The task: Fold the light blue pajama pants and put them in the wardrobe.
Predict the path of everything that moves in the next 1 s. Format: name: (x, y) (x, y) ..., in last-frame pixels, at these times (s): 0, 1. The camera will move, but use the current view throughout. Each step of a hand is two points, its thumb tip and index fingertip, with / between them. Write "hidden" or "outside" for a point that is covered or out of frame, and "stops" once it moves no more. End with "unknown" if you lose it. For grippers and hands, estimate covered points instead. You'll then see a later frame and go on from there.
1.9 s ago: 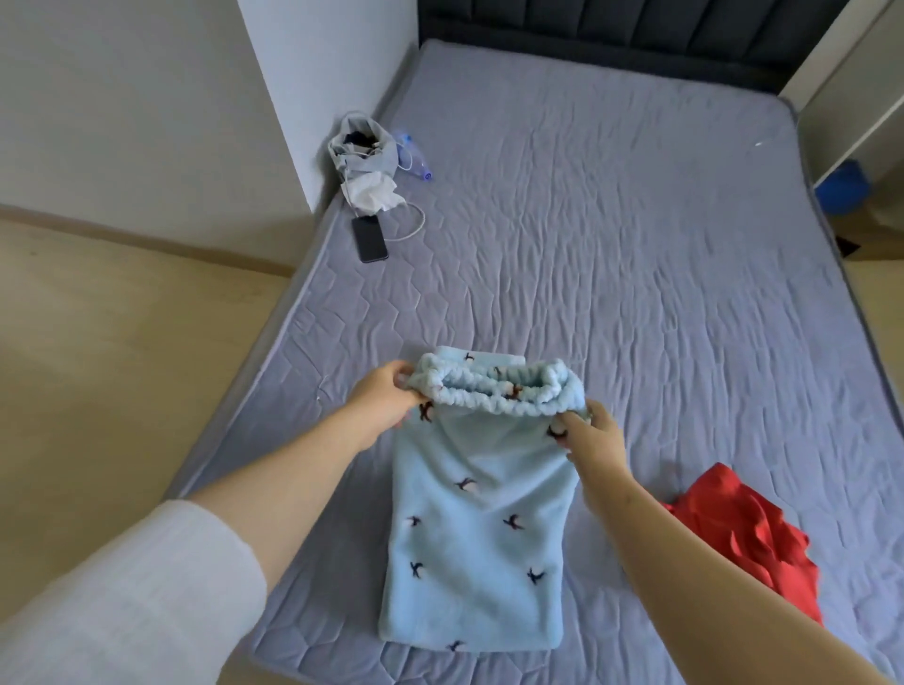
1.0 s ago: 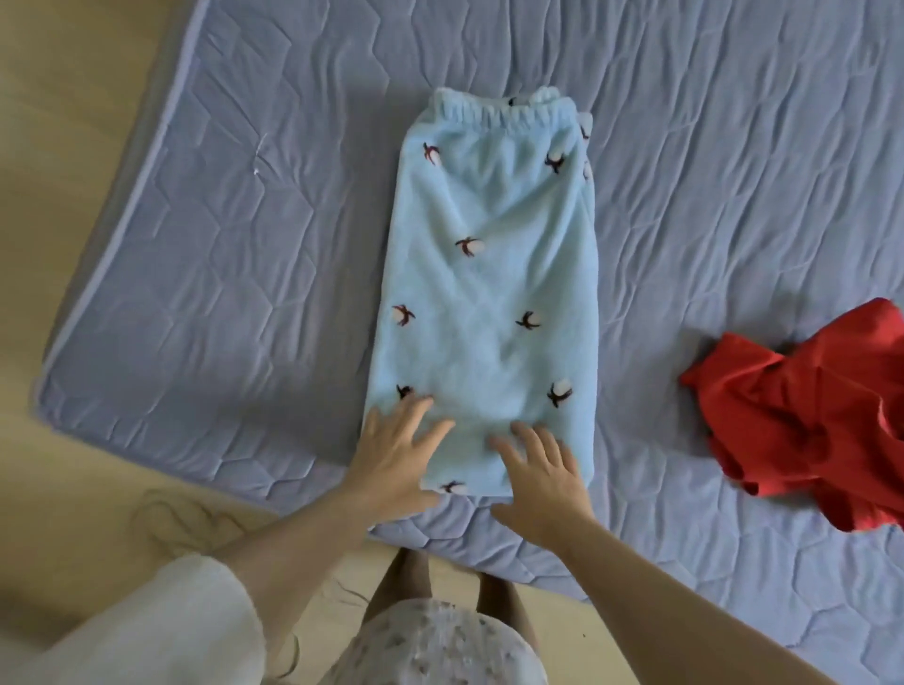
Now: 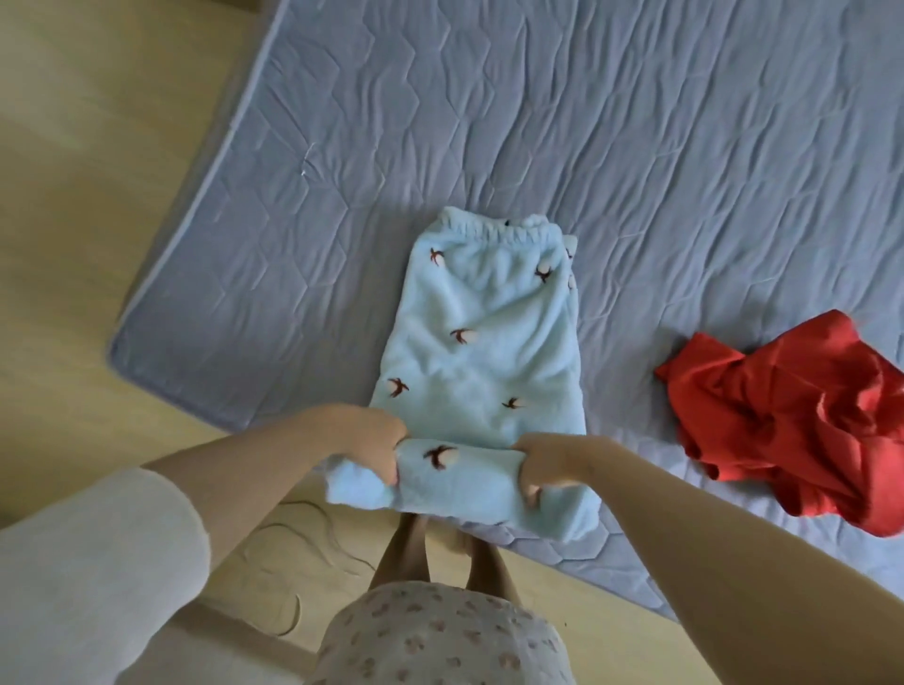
light blue pajama pants: (477, 388) (496, 300)
left hand: (391, 486)/(385, 473) (460, 299)/(435, 243)
right hand: (525, 500)/(506, 467) (540, 299)/(590, 276)

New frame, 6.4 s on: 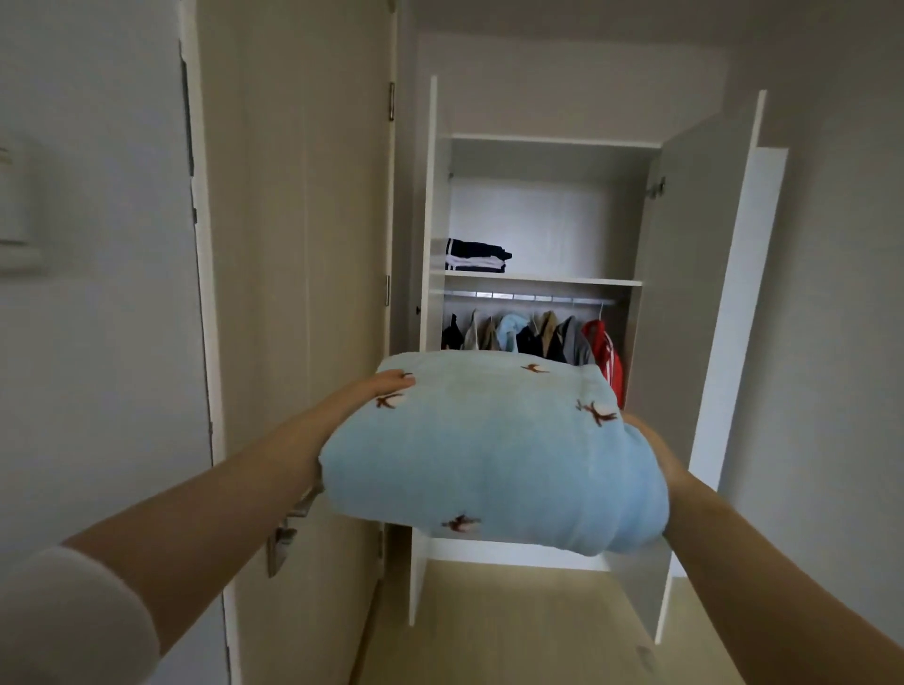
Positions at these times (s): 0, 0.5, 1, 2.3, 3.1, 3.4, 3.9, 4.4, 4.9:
light blue pajama pants: hidden hidden (527, 337) (551, 255) (551, 264) (553, 263) (536, 263) (537, 262) (545, 268)

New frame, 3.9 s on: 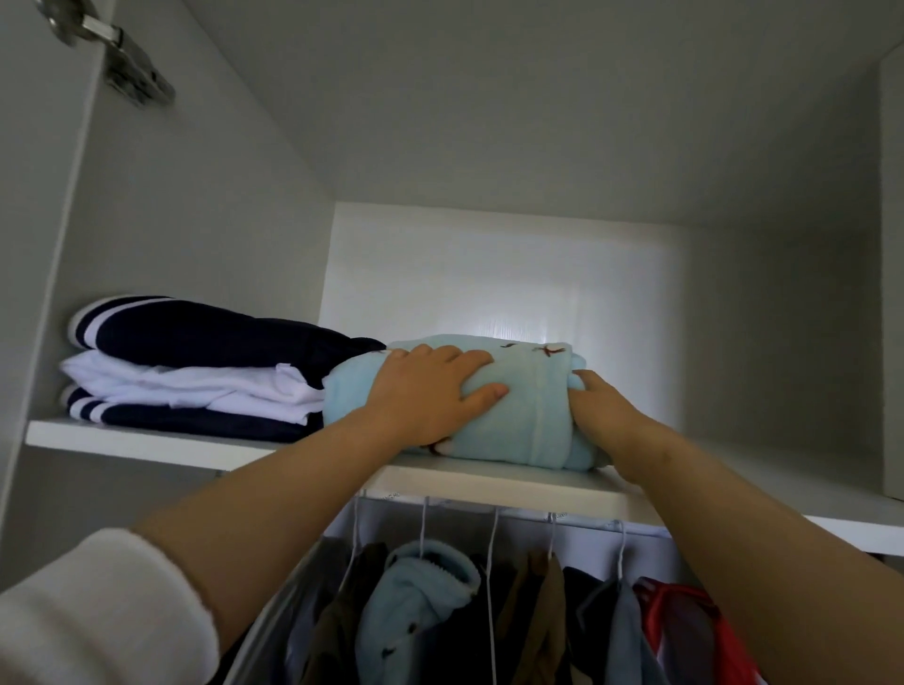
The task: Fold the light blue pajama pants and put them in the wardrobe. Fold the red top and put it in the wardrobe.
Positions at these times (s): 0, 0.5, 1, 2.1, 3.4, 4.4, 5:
light blue pajama pants: (473, 403) (471, 401) (484, 454) hidden hidden hidden hidden
left hand: (499, 383)/(488, 351) (491, 388)/(485, 355) (483, 642)/(505, 648) unknown
right hand: (548, 367)/(527, 376) (579, 367)/(584, 340) (517, 638)/(525, 630) unknown

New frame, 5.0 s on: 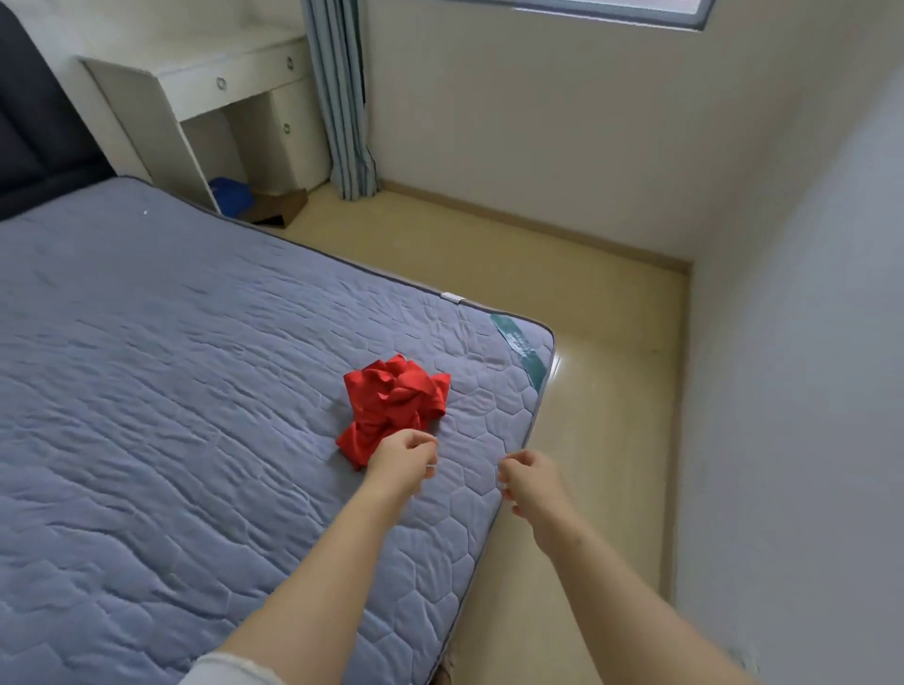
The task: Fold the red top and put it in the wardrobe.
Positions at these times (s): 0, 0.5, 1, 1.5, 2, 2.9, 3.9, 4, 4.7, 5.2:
red polo top: (393, 404) (393, 404) (393, 404) (390, 403) (376, 360) (226, 155) (209, 147) (203, 151) (237, 175) (254, 185)
left hand: (431, 445)/(440, 441) (381, 372)/(389, 366) (401, 379)/(399, 376) (402, 398)/(394, 392) (331, 317)/(321, 303) outside (189, 60)/(162, 44) (139, 33)/(156, 41) outside outside
right hand: (501, 469)/(494, 469) (446, 364)/(445, 360) (439, 361)/(436, 359) (418, 388)/(412, 379) (354, 302)/(351, 296) outside outside outside outside outside

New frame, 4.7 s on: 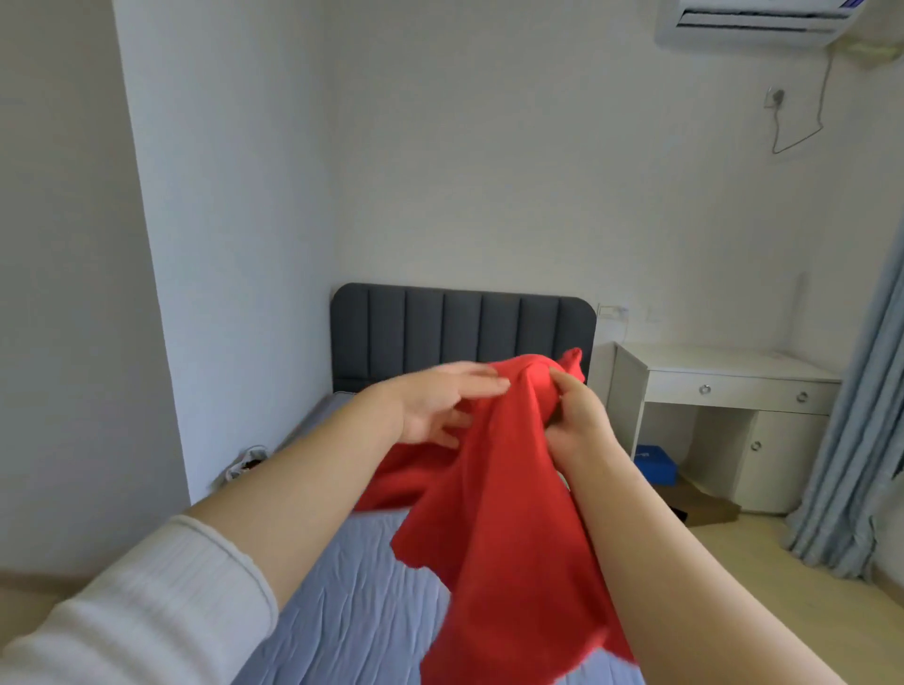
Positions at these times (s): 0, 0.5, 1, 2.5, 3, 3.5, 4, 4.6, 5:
red polo top: (506, 516) (508, 535) (482, 546) outside outside outside outside outside outside
left hand: (508, 385)/(510, 377) (506, 388)/(512, 398) (486, 450)/(493, 430) (476, 538)/(477, 498) outside/(455, 654) (461, 620)/(478, 621) (494, 675)/(506, 579) (441, 604)/(435, 582) (398, 588)/(381, 594)
right hand: (536, 370)/(517, 373) (493, 402)/(502, 389) (546, 427)/(548, 421) (516, 539)/(510, 532) (529, 606)/(537, 605) outside/(534, 612) (519, 624)/(514, 619) (524, 677)/(536, 649) (533, 636)/(539, 671)

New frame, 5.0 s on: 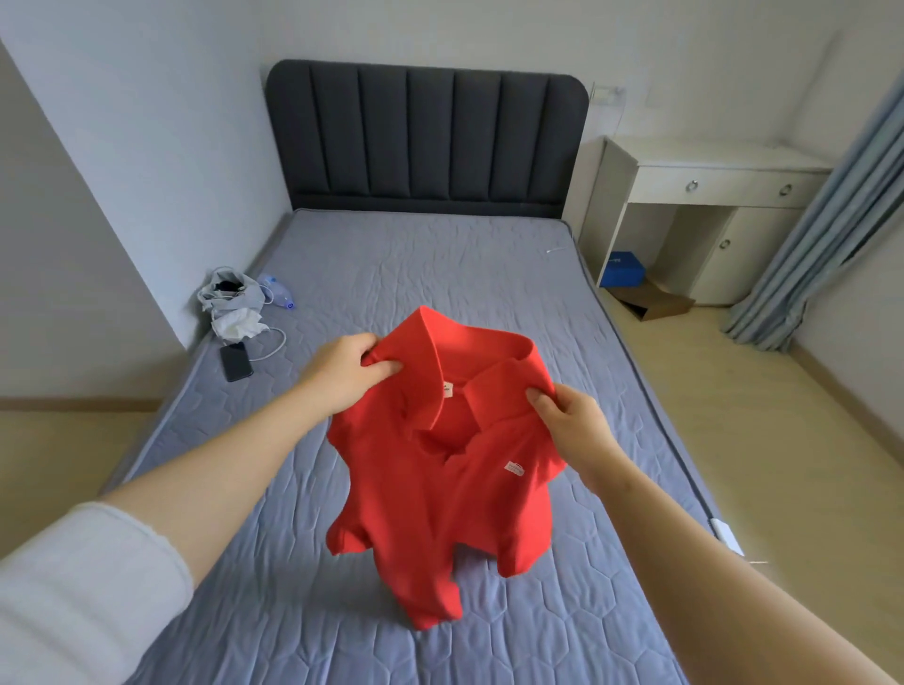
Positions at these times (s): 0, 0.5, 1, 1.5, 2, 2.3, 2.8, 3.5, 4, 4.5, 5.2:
red polo top: (441, 473) (458, 558) (463, 659) (434, 540) (439, 505) (439, 505) (448, 524) (463, 534) (456, 539) (449, 542) (436, 547)
left hand: (397, 362)/(381, 368) (391, 441)/(346, 457) (393, 489)/(383, 481) (391, 400)/(392, 401) (421, 422)/(414, 391) (422, 540)/(422, 518) (381, 641)/(390, 620) (377, 681)/(367, 684) outside/(349, 678) outside/(346, 682) outside/(344, 669)
right hand: (528, 388)/(532, 414) (548, 456)/(559, 490) (557, 523)/(559, 514) (496, 428)/(495, 427) (471, 426)/(489, 405) (481, 546)/(492, 527) (520, 652)/(528, 644) (577, 684)/outside (566, 683)/(574, 664) (406, 682)/(406, 647) outside/(373, 664)

